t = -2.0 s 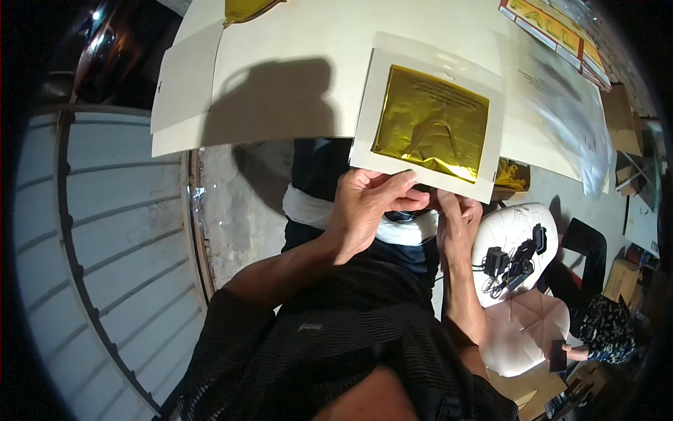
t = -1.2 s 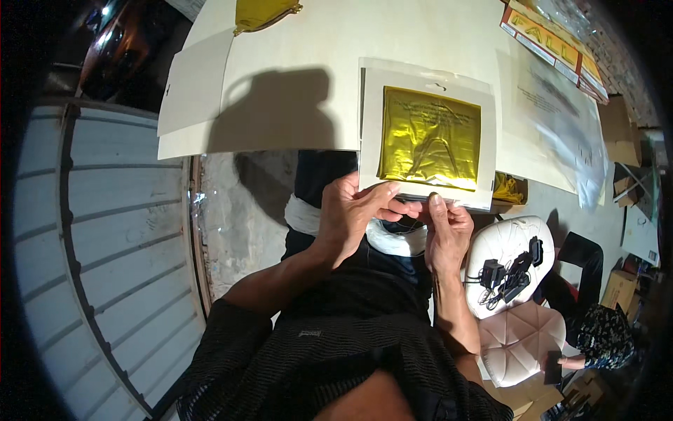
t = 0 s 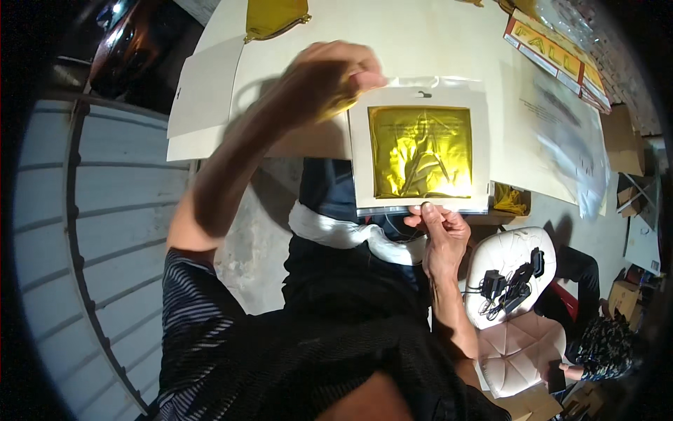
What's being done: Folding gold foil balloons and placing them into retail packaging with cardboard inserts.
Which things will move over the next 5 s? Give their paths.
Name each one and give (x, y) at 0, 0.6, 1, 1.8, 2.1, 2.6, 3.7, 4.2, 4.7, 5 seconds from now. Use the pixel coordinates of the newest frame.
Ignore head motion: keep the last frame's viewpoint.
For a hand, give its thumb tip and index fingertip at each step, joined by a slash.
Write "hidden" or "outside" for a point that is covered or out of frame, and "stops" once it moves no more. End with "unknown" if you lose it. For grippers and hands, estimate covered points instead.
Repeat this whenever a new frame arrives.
clear bag with folded gold balloons and card insert: (422, 151) (426, 144) (423, 138) (430, 137) (425, 143) (425, 140) (424, 141) (416, 130) (410, 104) (412, 95)
left hand: (378, 89)/(371, 87) (441, 78)/(424, 87) (435, 66)/(417, 78) (424, 69)/(418, 77) (426, 74)/(429, 78) (406, 79)/(414, 75) (420, 69)/(427, 74) (410, 70)/(403, 73) (420, 63)/(428, 43) (429, 158)/(463, 138)
right hand: (427, 205)/(419, 203) (426, 205)/(419, 203) (423, 202)/(417, 201) (429, 199)/(423, 195) (418, 203)/(411, 199) (420, 198)/(412, 194) (423, 198)/(417, 191) (425, 181)/(410, 180) (461, 197)/(457, 186) (516, 144)/(511, 136)

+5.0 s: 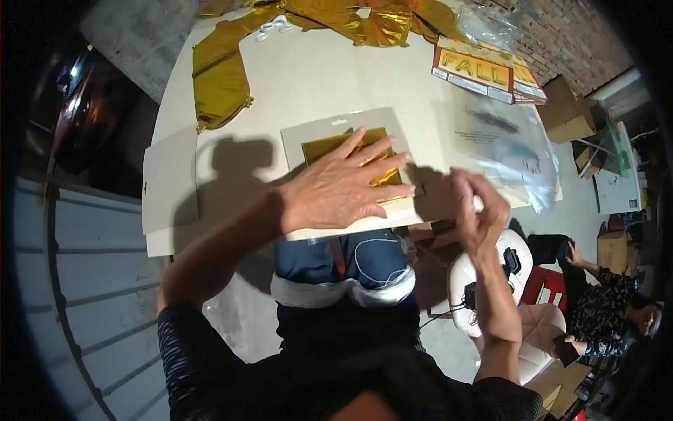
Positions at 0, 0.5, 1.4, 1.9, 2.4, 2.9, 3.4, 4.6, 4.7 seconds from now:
clear bag with folded gold balloons and card insert: (355, 168) (349, 155) (349, 155) (358, 159) (358, 174) (359, 172) (357, 175) (355, 170) (355, 170)
thin white straw: hidden hidden hidden hidden (416, 214) (424, 196) (412, 186) hidden hidden
left hand: (382, 214)/(409, 187) (386, 232)/(412, 192) (359, 176)/(362, 140) (354, 141)/(358, 123) (365, 168)/(384, 147) (373, 191)/(388, 154) (376, 203)/(388, 161) (376, 209)/(405, 174) (376, 208)/(405, 174)
right hand: (458, 179)/(452, 173) (480, 27)/(477, 25) (471, 28)/(473, 29) (500, 45)/(500, 44) (438, 224)/(436, 212) (435, 211)/(438, 201) (422, 203)/(430, 194) (415, 208)/(425, 196) (419, 210)/(428, 197)

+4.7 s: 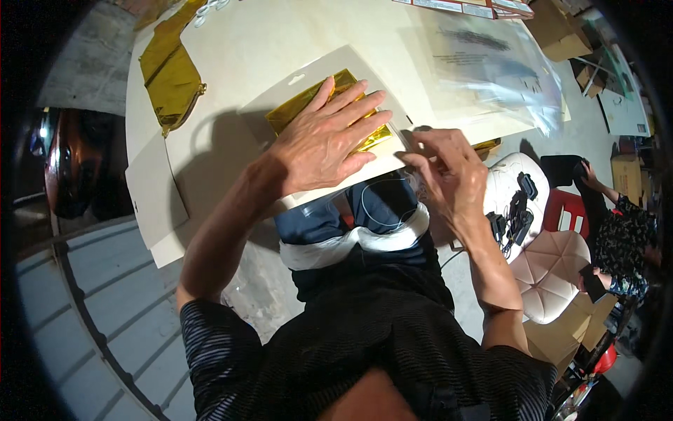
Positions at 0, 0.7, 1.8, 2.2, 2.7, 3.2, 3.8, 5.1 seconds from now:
clear bag with folded gold balloons and card insert: (328, 122) (330, 121) (332, 121) (331, 120) (331, 122) (331, 135) (329, 142) (324, 141)
left hand: (364, 157)/(387, 113) (368, 156)/(392, 115) (372, 158)/(394, 119) (371, 159)/(394, 119) (372, 158)/(392, 120) (340, 134)/(349, 105) (306, 205)/(309, 187) (306, 185)/(298, 193)
right hand: (411, 150)/(417, 134) (412, 150)/(415, 139) (437, 154)/(428, 143) (428, 144)/(423, 133) (442, 259)/(435, 259) (453, 141)/(453, 133) (416, 171)/(416, 148) (401, 148)/(414, 143)

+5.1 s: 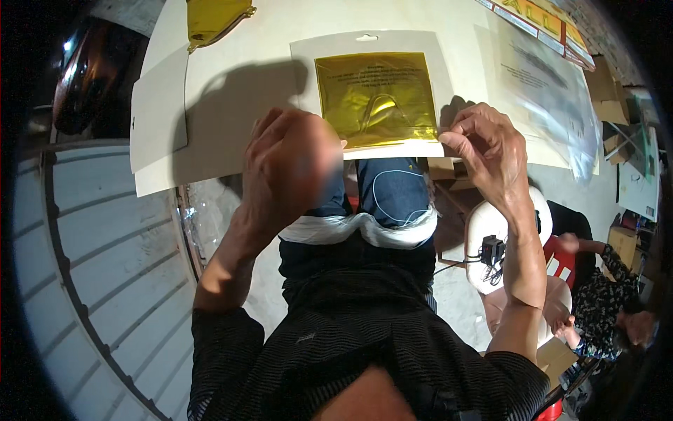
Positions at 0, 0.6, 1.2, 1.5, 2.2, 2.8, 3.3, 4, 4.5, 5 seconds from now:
clear bag with folded gold balloons and card insert: (376, 99) (376, 87) (379, 86) (380, 84) (381, 81) (388, 22) (520, 247) hidden hidden hidden
left hand: (335, 143)/(322, 149) (335, 135)/(305, 128) (284, 106)/(268, 85) unknown
right hand: (446, 138)/(460, 138) (450, 124)/(475, 123) (462, 121)/(475, 118) (471, 107)/(477, 101) (427, 35)/(427, 11) (456, 0)/(455, 3) (567, 227)/(566, 222) (496, 142)/(498, 135) (481, 206)/(482, 199) (497, 91)/(485, 71)

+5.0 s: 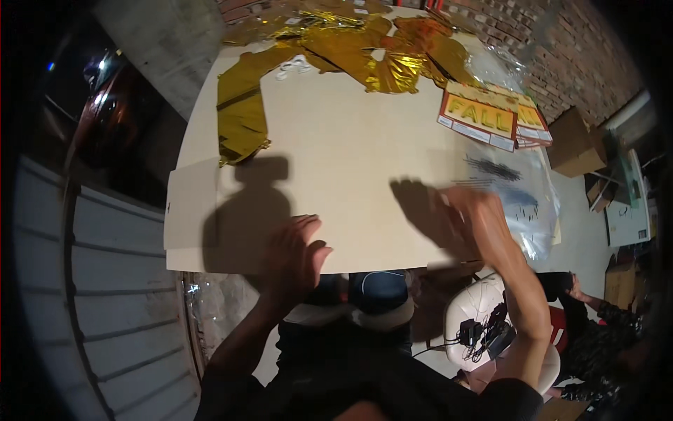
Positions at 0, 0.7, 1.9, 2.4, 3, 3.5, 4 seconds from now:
gold foil letter A balloon: (379, 62) (371, 58) (392, 25) (392, 26) (394, 32) (424, 108) (431, 65)
left hand: (326, 248)/(316, 223) (315, 224)/(310, 192) (371, 57)/(362, 52) (384, 67)/(367, 47) (362, 38)/(407, 70) (349, 86)/(339, 80) (380, 50)/(365, 42)
right hand: (448, 208)/(437, 194) (389, 86)/(386, 81) (419, 2)/outside unknown

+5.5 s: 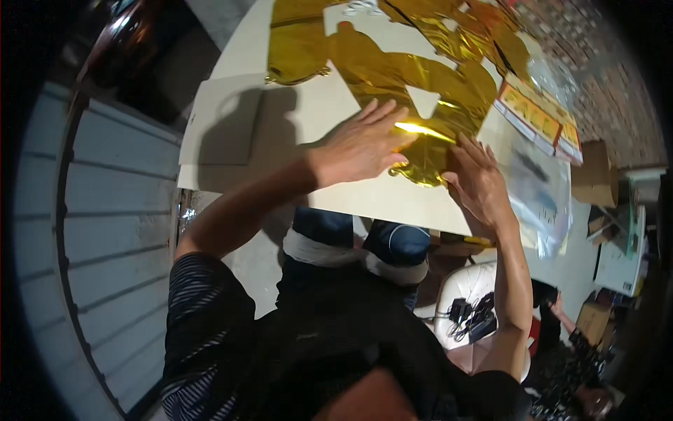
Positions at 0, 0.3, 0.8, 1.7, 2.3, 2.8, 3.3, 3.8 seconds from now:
gold foil letter A balloon: (421, 105) (415, 105) (401, 102) stops
left hand: (403, 159)/(411, 131) (376, 146)/(383, 134) (298, 72)/(297, 56) (305, 51)/(299, 53) (302, 50)/(297, 53) (294, 40)/(293, 37) (298, 52)/(292, 51) (302, 55)/(290, 53)
right hand: (449, 173)/(454, 146) (371, 93)/(364, 71) (317, 63)/(324, 60) (316, 53)/(325, 44) (319, 56)/(323, 53) (319, 47)/(329, 49) (315, 54)/(324, 49) (322, 49)/(322, 32)

